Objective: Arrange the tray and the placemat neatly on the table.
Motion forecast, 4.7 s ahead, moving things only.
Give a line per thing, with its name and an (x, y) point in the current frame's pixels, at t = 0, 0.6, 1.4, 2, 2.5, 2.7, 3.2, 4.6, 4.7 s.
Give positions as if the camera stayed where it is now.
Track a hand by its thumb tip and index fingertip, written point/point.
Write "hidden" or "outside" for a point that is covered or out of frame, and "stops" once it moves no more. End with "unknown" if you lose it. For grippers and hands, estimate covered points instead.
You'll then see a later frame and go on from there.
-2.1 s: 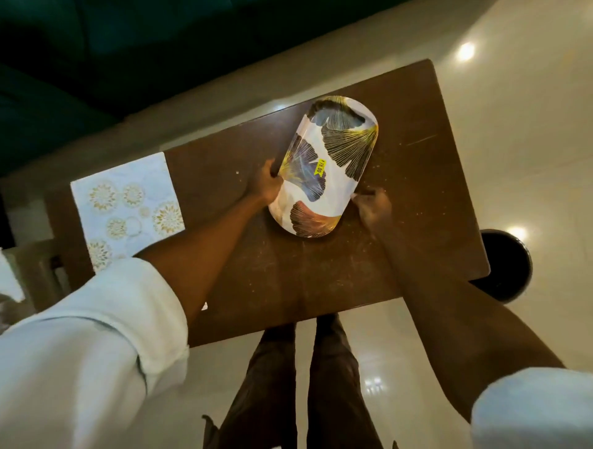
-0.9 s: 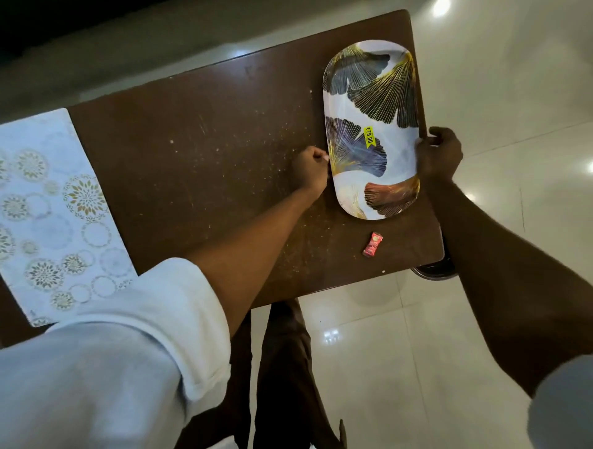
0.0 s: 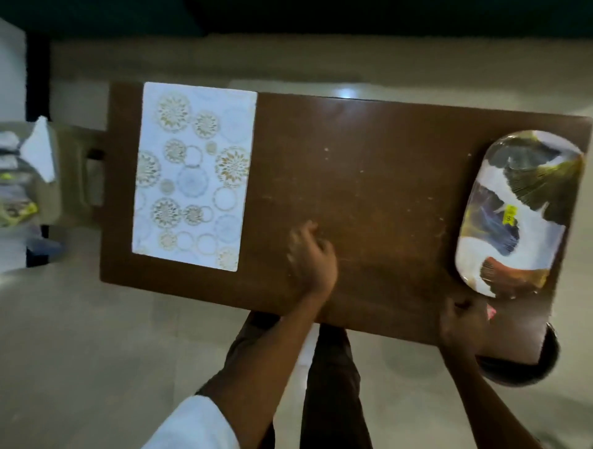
white and gold placemat: (194, 176) (204, 180) (288, 202) (293, 203) (296, 205) (295, 206) (296, 207) stops
left hand: (321, 239)/(310, 223) (213, 185)/(170, 199) (248, 238)/(244, 180) (254, 234)/(252, 177) (255, 237)/(254, 179) (256, 240)/(253, 182) (255, 240)/(254, 182) (536, 167)/(549, 145) (549, 164)/(554, 144)
right hand: (453, 296)/(457, 307) (215, 180)/(225, 157) (307, 233)/(336, 185) (314, 232)/(345, 186) (316, 236)/(348, 190) (316, 237)/(348, 190) (316, 236)/(348, 190) (487, 290)/(496, 304) (487, 286)/(496, 299)

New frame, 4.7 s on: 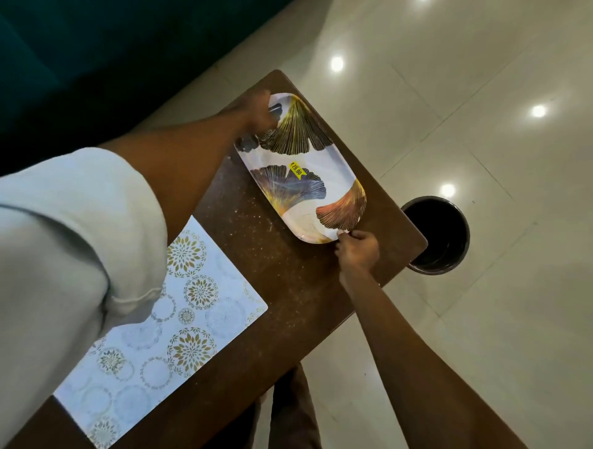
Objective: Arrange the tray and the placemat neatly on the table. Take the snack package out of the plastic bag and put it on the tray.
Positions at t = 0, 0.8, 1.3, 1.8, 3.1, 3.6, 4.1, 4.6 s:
oval leaf-patterned tray: (301, 169) (150, 280) (130, 340) (131, 334) (89, 368) outside hidden hidden
left hand: (276, 120)/(267, 105) (68, 311)/(65, 313) (69, 385)/(67, 384) (70, 376)/(68, 374) (18, 397)/(15, 401) outside outside outside
right hand: (338, 230)/(351, 233) (239, 253)/(239, 240) (207, 279)/(200, 268) (211, 276)/(205, 265) (160, 281)/(173, 266) outside unknown

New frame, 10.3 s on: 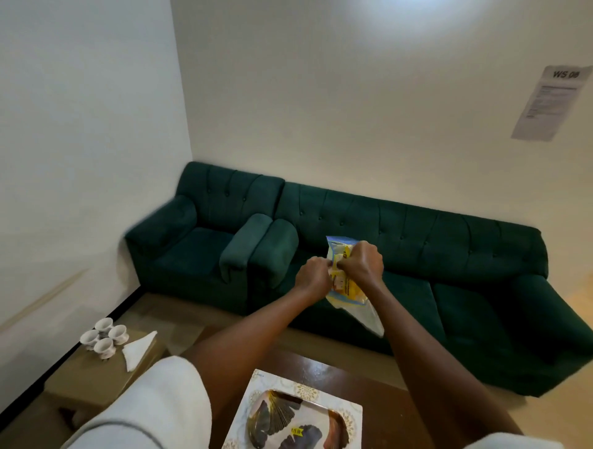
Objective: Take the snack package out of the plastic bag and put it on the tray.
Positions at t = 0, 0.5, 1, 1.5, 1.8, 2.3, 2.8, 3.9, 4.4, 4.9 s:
clear zip bag with blue seal: (352, 292) (337, 315) (301, 325) (236, 334) (202, 392) (201, 399) stops
yellow Zoff snack packet: hidden (334, 255) (331, 247) (294, 325) (279, 365) (277, 368) (280, 375) (278, 388) (274, 387) (275, 396)
yellow Zoff snack packet: hidden (342, 276) (328, 266) (295, 343) (291, 378) (288, 381) (298, 384) (311, 394) (290, 409) (282, 422)
left hand: (326, 276)/(333, 270) (306, 268)/(310, 267) (267, 312)/(271, 312) (211, 352)/(202, 345) (186, 426)/(173, 428) (216, 435)/(216, 447) (289, 377)/(295, 381) (279, 396)/(278, 393) (273, 387)/(274, 392) (262, 404)/(261, 400)
right hand: (342, 264)/(353, 266) (346, 250)/(353, 257) (345, 252)/(351, 255) (304, 332)/(308, 331) (293, 370)/(294, 365) (290, 372)/(291, 372) (277, 405)/(280, 399) (315, 393)/(315, 395) (296, 403)/(293, 406) (285, 415)/(286, 420)

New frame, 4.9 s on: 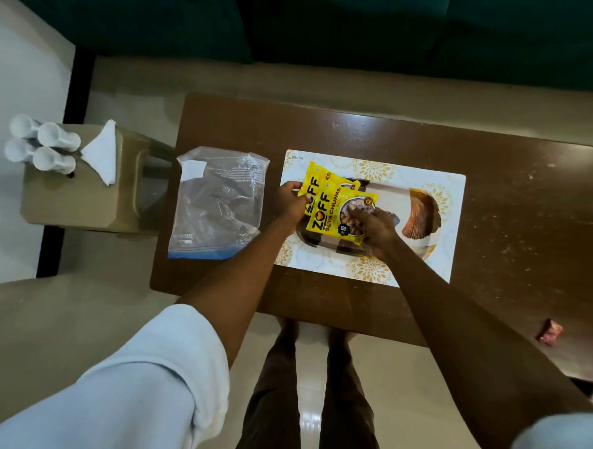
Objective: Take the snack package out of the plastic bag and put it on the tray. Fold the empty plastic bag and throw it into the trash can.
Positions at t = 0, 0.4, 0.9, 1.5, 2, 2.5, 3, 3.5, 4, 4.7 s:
clear zip bag with blue seal: (219, 204) (219, 204) (219, 204) (219, 204) (219, 204) (219, 204) (221, 202) (205, 194) outside hidden
yellow Zoff snack packet: (326, 187) (329, 175) (329, 180) (329, 180) (329, 180) (329, 182) (324, 184) (324, 184) (324, 184) hidden
yellow Zoff snack packet: (342, 213) (338, 201) (337, 203) (319, 229) (317, 230) (311, 228) (311, 228) (311, 228) (311, 228) hidden
left hand: (309, 197)/(305, 191) (312, 185)/(308, 184) (301, 182)/(296, 188) (300, 221)/(294, 216) (294, 208)/(290, 195) (300, 203)/(295, 189) (195, 184)/(174, 191) (166, 192)/(153, 188) outside unknown
right hand: (347, 210)/(348, 212) (343, 199)/(345, 195) (344, 205)/(346, 201) (343, 227)/(347, 226) (351, 217)/(356, 213) (350, 201)/(355, 195) (238, 181)/(255, 191) (234, 178)/(219, 191) outside unknown

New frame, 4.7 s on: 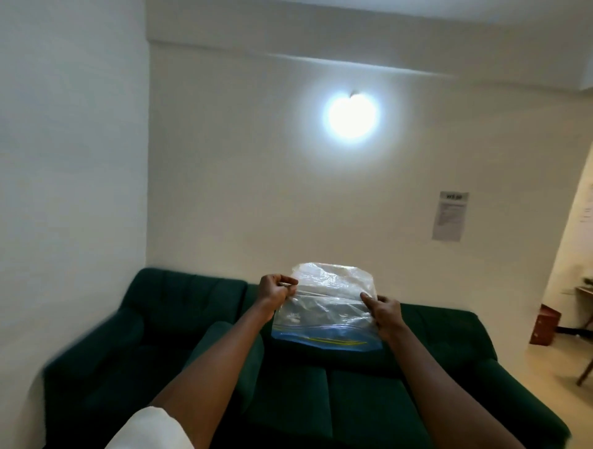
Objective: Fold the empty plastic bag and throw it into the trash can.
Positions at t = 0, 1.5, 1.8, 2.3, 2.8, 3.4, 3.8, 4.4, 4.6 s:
clear zip bag with blue seal: (327, 307) (313, 332) (308, 332) (327, 289) (339, 311) (357, 297) (355, 295) (452, 402) outside
left hand: (293, 292)/(294, 287) (293, 288)/(290, 289) (311, 284)/(303, 281) (318, 287)/(299, 289) (337, 305)/(324, 305) (332, 291)/(336, 288) (356, 281)/(359, 290) (457, 404)/(448, 409) outside
right hand: (359, 298)/(364, 306) (353, 290)/(354, 276) (309, 310)/(312, 294) (326, 291)/(328, 292) (338, 306)/(341, 302) (373, 304)/(369, 294) (369, 312)/(364, 293) (463, 413)/(477, 407) outside

